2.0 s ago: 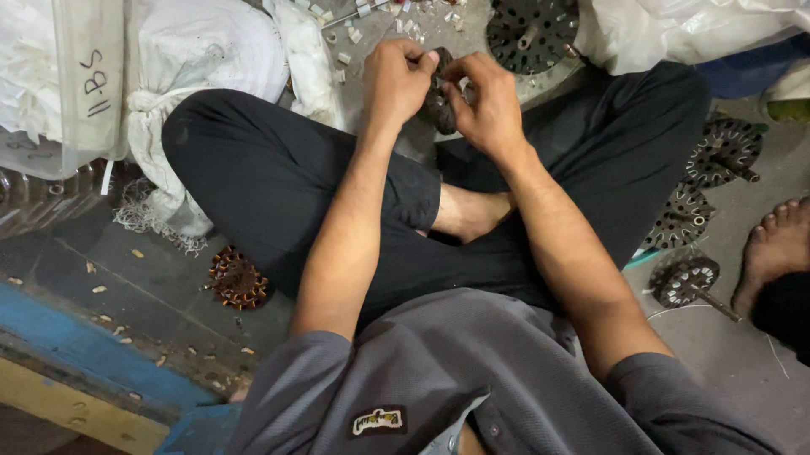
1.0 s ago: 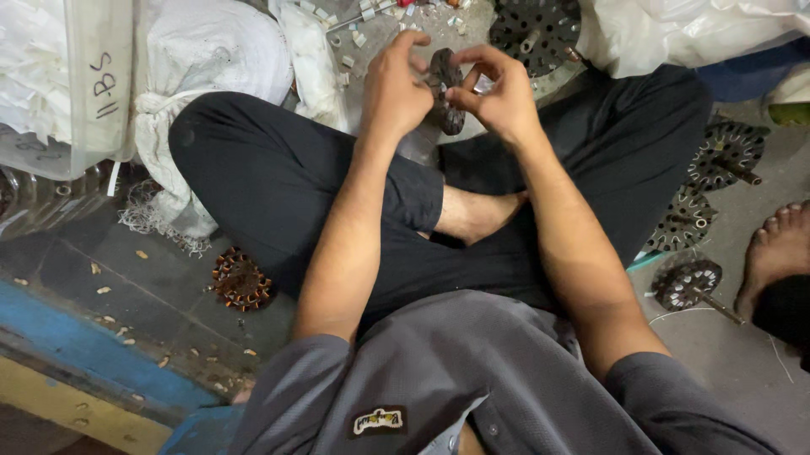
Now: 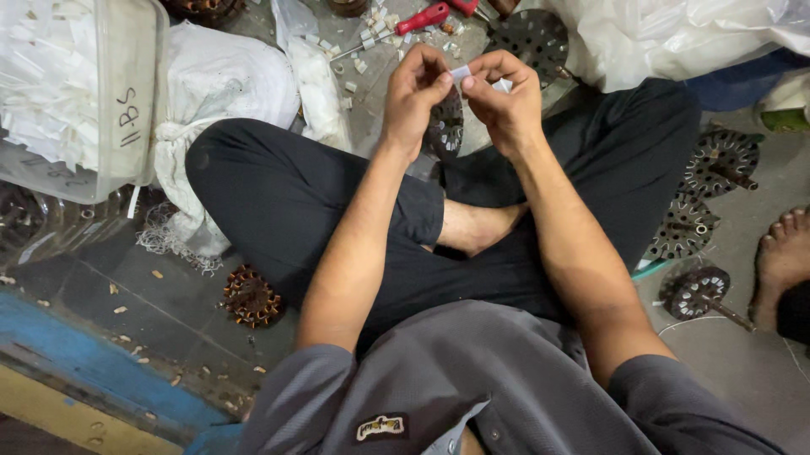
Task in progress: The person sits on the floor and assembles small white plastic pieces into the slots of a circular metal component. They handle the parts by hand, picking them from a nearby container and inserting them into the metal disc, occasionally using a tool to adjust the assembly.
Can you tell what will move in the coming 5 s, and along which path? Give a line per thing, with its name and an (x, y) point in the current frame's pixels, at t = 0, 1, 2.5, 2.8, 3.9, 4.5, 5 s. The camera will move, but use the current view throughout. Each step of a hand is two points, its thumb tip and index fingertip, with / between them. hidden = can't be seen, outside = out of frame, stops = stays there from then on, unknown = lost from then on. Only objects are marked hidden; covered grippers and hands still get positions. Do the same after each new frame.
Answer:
dark slotted metal stator disc: (445, 120) (445, 120) (433, 104) (431, 103) (450, 125) stops
small white plastic piece: hidden hidden hidden hidden (466, 100) (467, 99) (461, 72)
bunch of white plastic pieces: (502, 86) (509, 87) (458, 103) (463, 108) (476, 123) (494, 117) (514, 110)
left hand: (451, 78)/(444, 72) (461, 70)/(459, 65) (420, 97)/(420, 90) (411, 103)/(413, 87) (455, 107)/(468, 83) (461, 97)/(464, 76) (456, 75)/(455, 70)
right hand: (468, 81)/(472, 74) (476, 70)/(480, 65) (441, 108)/(438, 91) (439, 104)/(439, 95) (495, 119)/(497, 112) (476, 107)/(481, 100) (522, 77)/(511, 92)

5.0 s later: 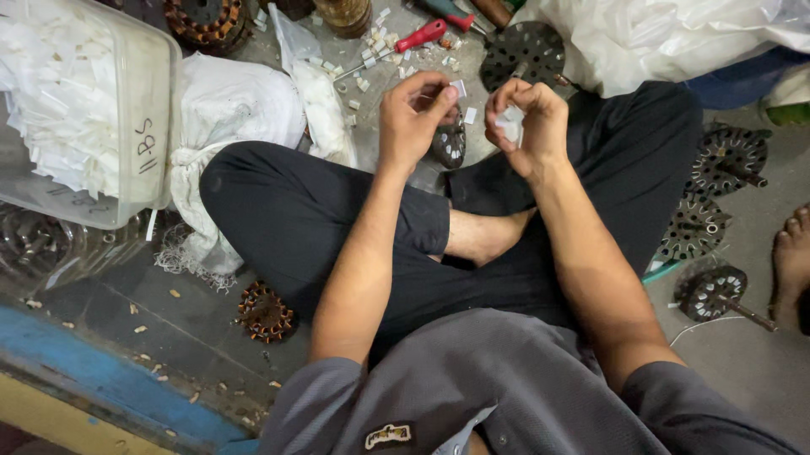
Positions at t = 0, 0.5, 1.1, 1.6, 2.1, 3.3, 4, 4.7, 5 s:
small white plastic piece: (458, 88) (468, 103) (455, 115) (450, 118) hidden hidden hidden hidden hidden
bunch of white plastic pieces: (510, 123) (492, 100) (475, 110) hidden hidden hidden hidden hidden hidden
left hand: (454, 92)/(452, 87) (465, 105)/(463, 100) (455, 113)/(447, 112) (439, 114)/(433, 114) (429, 116)/(431, 114) (424, 120)/(427, 107) (425, 105)/(424, 90) (473, 106)/(469, 100) (465, 111)/(461, 109)
right hand: (516, 91)/(506, 106) (477, 101)/(480, 94) (459, 116)/(463, 109) (457, 123)/(459, 111) (449, 128)/(451, 117) (450, 125)/(447, 114) (479, 141)/(482, 130) (482, 103)/(486, 100) (472, 114)/(478, 110)

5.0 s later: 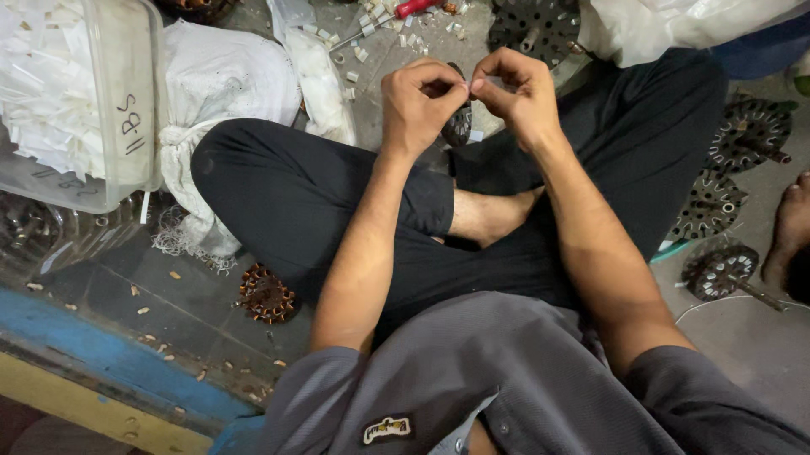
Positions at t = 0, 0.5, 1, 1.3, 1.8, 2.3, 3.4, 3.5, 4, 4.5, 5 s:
dark slotted metal stator disc: (457, 111) (450, 109) (445, 96) (446, 94) (446, 96) (446, 82) (462, 112) (462, 112) (462, 112) (448, 116) (446, 108)
small white plastic piece: (470, 86) (457, 88) (448, 87) (443, 86) hidden hidden hidden hidden hidden hidden hidden
small white plastic piece: hidden hidden hidden hidden hidden hidden (484, 81) (482, 81) (468, 87) (446, 101) (444, 102)
left hand: (463, 83)/(459, 82) (445, 81)/(433, 78) (428, 82)/(433, 78) (430, 92)/(432, 76) (429, 95)/(431, 78) (414, 73)/(417, 49) (479, 80)/(472, 72) (480, 78)/(472, 72) (461, 93)/(457, 86) (439, 79)/(429, 83) (424, 90)/(430, 82)
right hand: (472, 86)/(478, 81) (465, 95)/(470, 81) (449, 98)/(452, 84) (454, 93)/(457, 83) (453, 93)/(454, 81) (479, 134)/(485, 119) (491, 82)/(496, 73) (489, 81)/(495, 73) (472, 92)/(477, 82) (456, 103)/(457, 91) (454, 108)/(455, 89)

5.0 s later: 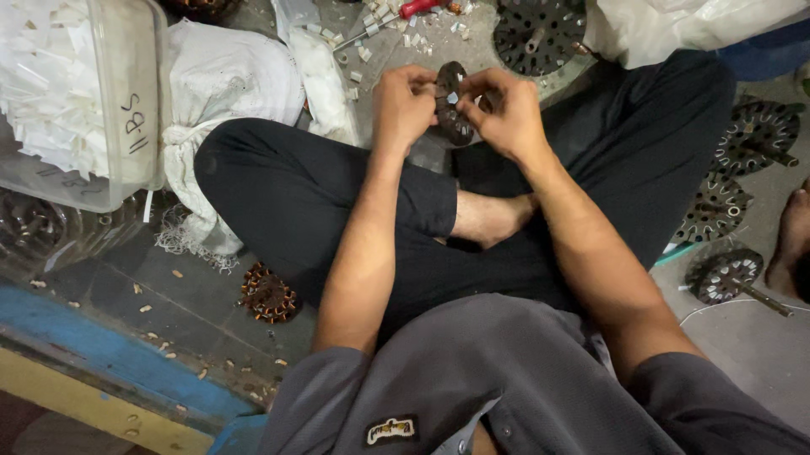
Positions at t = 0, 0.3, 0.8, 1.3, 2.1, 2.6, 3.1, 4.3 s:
dark slotted metal stator disc: (454, 104) (457, 102) (467, 116) (467, 116) (470, 109) (461, 110) (452, 88) (471, 115)
small white plastic piece: hidden hidden hidden (478, 70) (475, 80) (470, 159) (467, 142) hidden
left hand: (432, 85)/(439, 77) (432, 101)/(440, 76) (482, 96)/(481, 83) (472, 74)/(469, 66) (468, 91)/(461, 79) (449, 77)/(443, 61) (441, 64)/(438, 47) (474, 89)/(472, 82)
right hand: (462, 104)/(464, 84) (460, 98)/(462, 90) (525, 38)/(463, 53) (486, 68)/(490, 64) (483, 85)/(485, 78) (487, 140)/(492, 124) (476, 148)/(481, 133) (482, 88)/(484, 77)

